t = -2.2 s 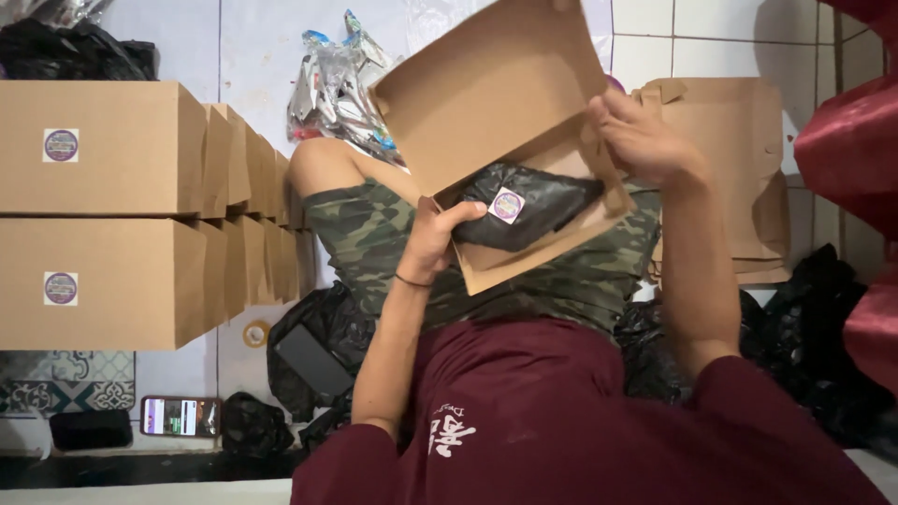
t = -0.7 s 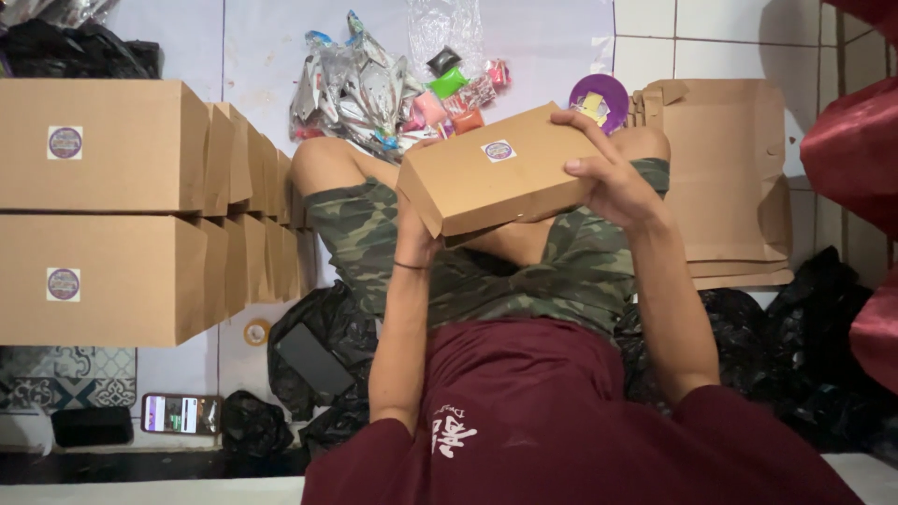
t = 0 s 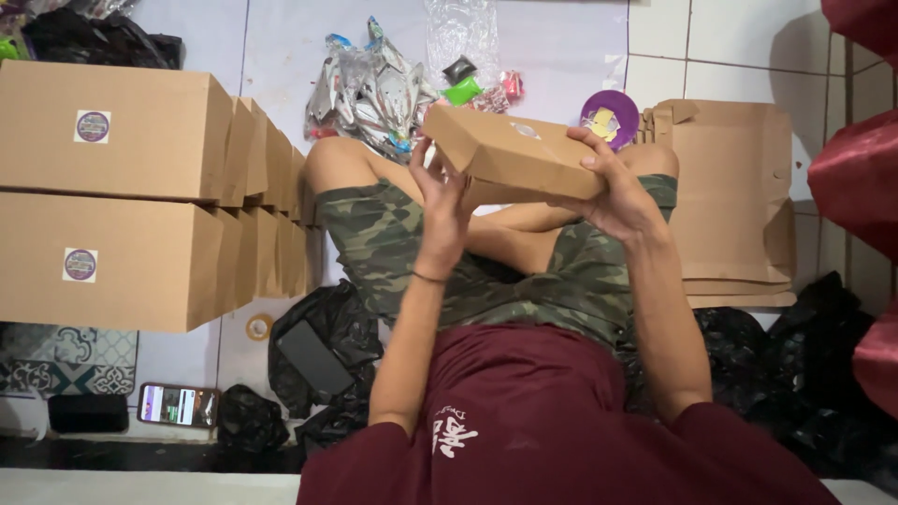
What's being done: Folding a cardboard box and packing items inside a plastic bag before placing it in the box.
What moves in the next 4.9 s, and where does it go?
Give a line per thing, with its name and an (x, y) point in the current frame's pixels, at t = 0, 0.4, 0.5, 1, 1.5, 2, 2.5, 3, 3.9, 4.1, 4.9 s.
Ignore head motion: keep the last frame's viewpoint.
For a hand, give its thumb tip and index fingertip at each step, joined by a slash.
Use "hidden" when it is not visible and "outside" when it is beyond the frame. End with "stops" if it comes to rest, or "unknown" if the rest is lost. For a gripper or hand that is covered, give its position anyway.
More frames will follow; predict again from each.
brown cardboard box with round sticker: (516, 157) (518, 148) (519, 148) (524, 143) (556, 189) (538, 171) (537, 170) (511, 198) (442, 197) (393, 209) (390, 214)
left hand: (456, 171)/(424, 146) (482, 173)/(473, 154) (480, 172)/(475, 164) (517, 189)/(487, 158) (568, 214)/(599, 152) (529, 197)/(538, 140) (513, 205)/(512, 157) (467, 187)/(492, 181) (446, 218)/(434, 206) (398, 228)/(383, 225) (392, 230)/(379, 231)
right hand: (586, 159)/(572, 128) (590, 154)/(574, 129) (589, 155)/(572, 128) (596, 160)/(566, 146) (607, 161)/(550, 171) (600, 154)/(589, 123) (546, 184)/(568, 153) (531, 218)/(513, 206) (526, 185)/(536, 156) (536, 177)/(540, 173) (494, 154)/(520, 164)

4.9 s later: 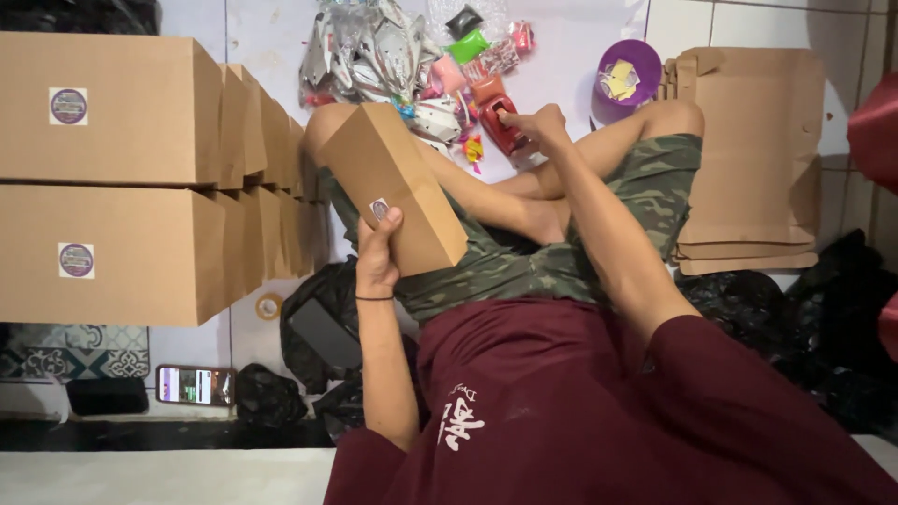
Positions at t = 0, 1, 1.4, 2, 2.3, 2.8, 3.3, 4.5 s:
brown cardboard box with round sticker: (394, 189) (398, 189) (391, 184) (416, 178) (425, 183) (437, 186) (441, 189) (446, 200)
left hand: (397, 207)/(383, 207) (396, 208)/(384, 207) (382, 204)/(382, 199) (401, 206)/(405, 188) (408, 207)/(411, 184) (429, 213)/(424, 185) (440, 215)/(427, 188) (447, 226)/(434, 191)
right hand: (503, 116)/(532, 126) (531, 149)/(536, 153) (532, 154)/(535, 157) (531, 154)/(535, 152) (524, 157)/(528, 153) (509, 218)/(494, 195) (505, 206)/(509, 201) (492, 211)/(500, 200)

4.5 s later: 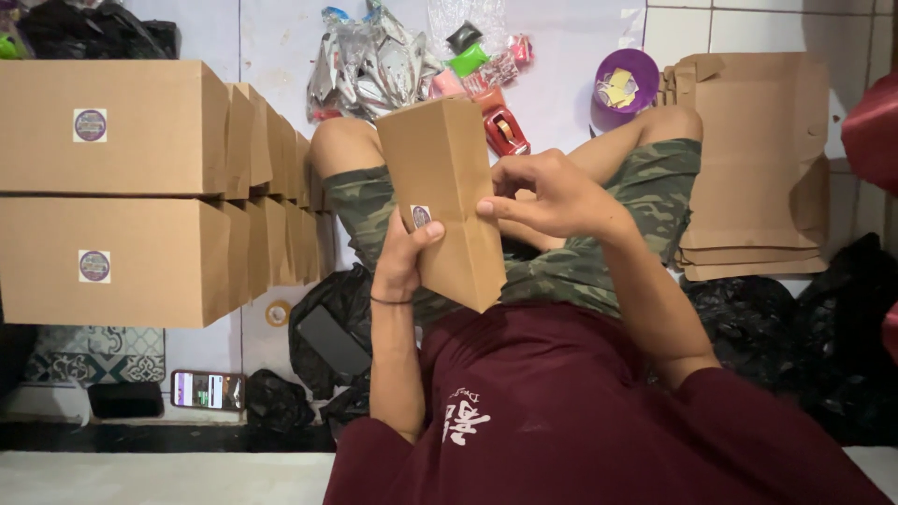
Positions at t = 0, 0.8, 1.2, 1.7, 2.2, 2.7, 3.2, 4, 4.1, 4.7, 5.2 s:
brown cardboard box with round sticker: (442, 201) (423, 217) (366, 204) (17, 304) outside outside (55, 218) stops
brown cardboard box blank with round sticker: (755, 151) (755, 151) (755, 151) (755, 151) (755, 151) (755, 151) (755, 151) (755, 151) (755, 151) (728, 144) (753, 147)
left hand: (446, 228)/(433, 196) (438, 232)/(422, 200) (384, 208)/(370, 191) (261, 278)/(157, 297) (65, 331)/(9, 359) (32, 338)/outside (433, 239)/(413, 224) (711, 204)/(733, 191) (705, 214)/(727, 202) (711, 222)/(715, 217) (750, 220)/(746, 216)
right hand: (486, 209)/(494, 198) (464, 214)/(461, 200) (468, 200)/(450, 149) (292, 224)/(262, 148) (48, 259)/outside (28, 232)/outside (557, 56)/(551, 44) (737, 204)/(743, 209) (738, 214)/(742, 222) (739, 224)/(735, 234) (745, 228)/(735, 232)

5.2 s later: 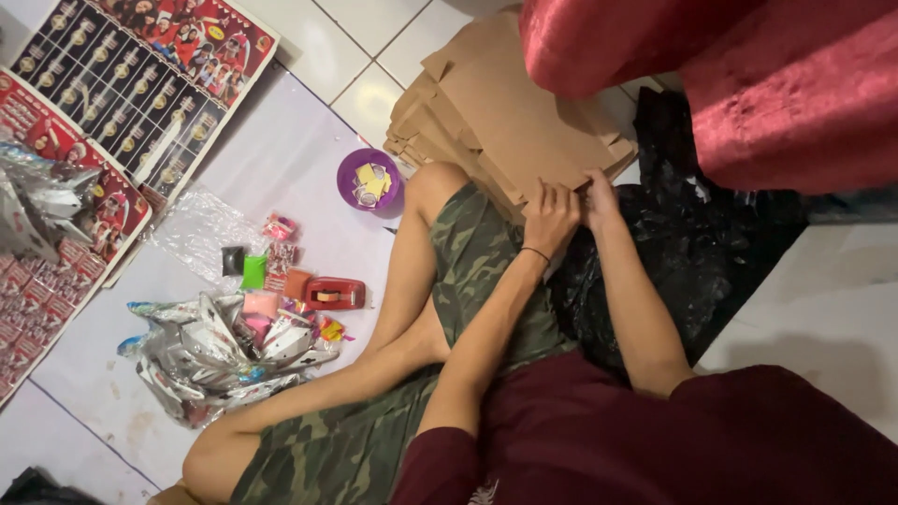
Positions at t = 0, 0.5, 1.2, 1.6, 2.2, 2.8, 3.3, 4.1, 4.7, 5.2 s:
brown cardboard box blank with round sticker: (522, 115) (479, 119) (321, 295) (241, 404) outside outside outside outside outside outside
left hand: (567, 193)/(563, 189) (506, 144)/(513, 135) (191, 295)/(150, 247) (165, 465)/(120, 460) (343, 456)/(280, 409) (355, 437)/(326, 398) (314, 464)/(283, 431) (260, 492)/(250, 445) outside/(244, 483) (233, 497)/(224, 461)
right hand: (582, 165)/(580, 171) (579, 155)/(592, 139) (505, 175)/(513, 116) (388, 235)/(375, 217) (326, 352)/(318, 344) (309, 377)/(286, 326) (307, 426)/(298, 409) (299, 423)/(279, 431) (310, 409)/(254, 388) (342, 415)/(306, 418)

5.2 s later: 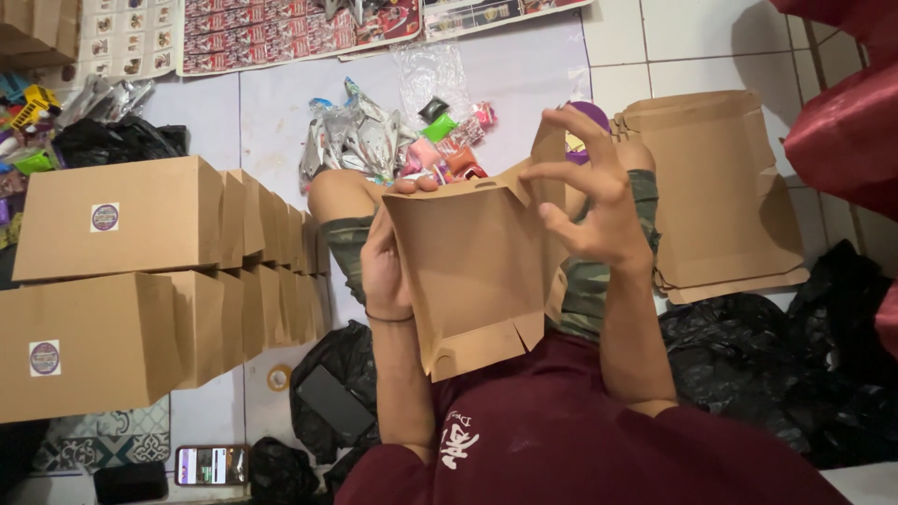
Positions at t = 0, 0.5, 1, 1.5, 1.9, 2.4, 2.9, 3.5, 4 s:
brown cardboard box blank with round sticker: (480, 267) (476, 250) (502, 211) (503, 221) (494, 218) (433, 166) (426, 161) (443, 173) (453, 182)
left hand: (394, 204)/(411, 177) (370, 196)/(383, 168) (365, 223)/(390, 207) (392, 217)/(412, 196) (382, 207)/(412, 183) (322, 190)/(344, 172) (343, 202)/(342, 175) (345, 217)/(369, 169) (339, 239)/(376, 176)
right hand: (538, 202)/(521, 179) (559, 201)/(563, 192) (580, 211)/(594, 197) (565, 234)/(572, 217) (565, 231)/(578, 220) (566, 220)/(556, 189) (507, 234)/(490, 218) (535, 227)/(526, 197) (533, 206)/(527, 200)

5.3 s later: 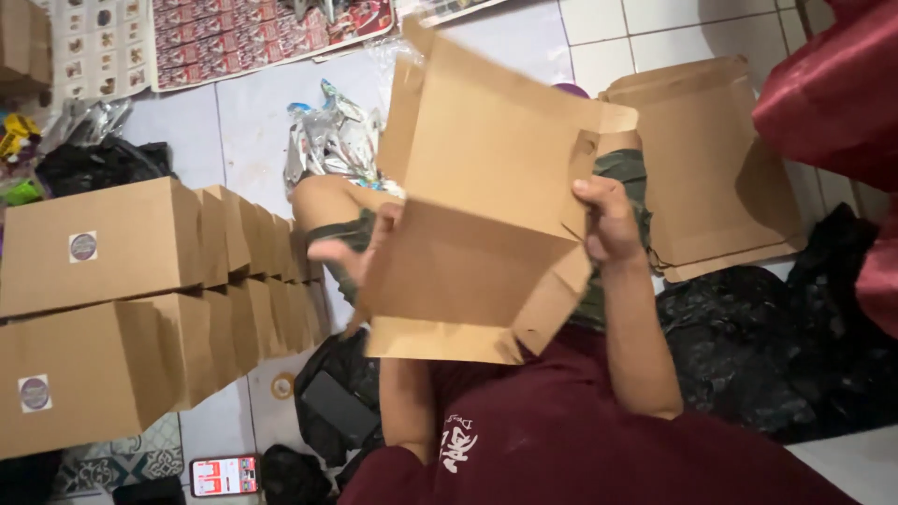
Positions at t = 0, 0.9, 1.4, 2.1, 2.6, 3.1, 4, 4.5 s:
brown cardboard box blank with round sticker: (484, 210) (491, 226) (499, 232) (490, 243) (484, 250) (489, 257) (465, 240) (491, 225)
left hand: (325, 243)/(388, 206) (392, 202)/(373, 152) (387, 225)/(346, 163) (366, 190)/(349, 149) (360, 207)/(391, 214) (362, 200)/(384, 225) (342, 188)/(362, 201) (508, 181)/(498, 161)
right hand: (583, 185)/(584, 198) (631, 108)/(580, 101) (592, 102)/(592, 134) (567, 115)/(549, 100) (568, 119)/(535, 130) (583, 126)/(531, 144) (549, 148)/(545, 134) (545, 161)/(545, 146)

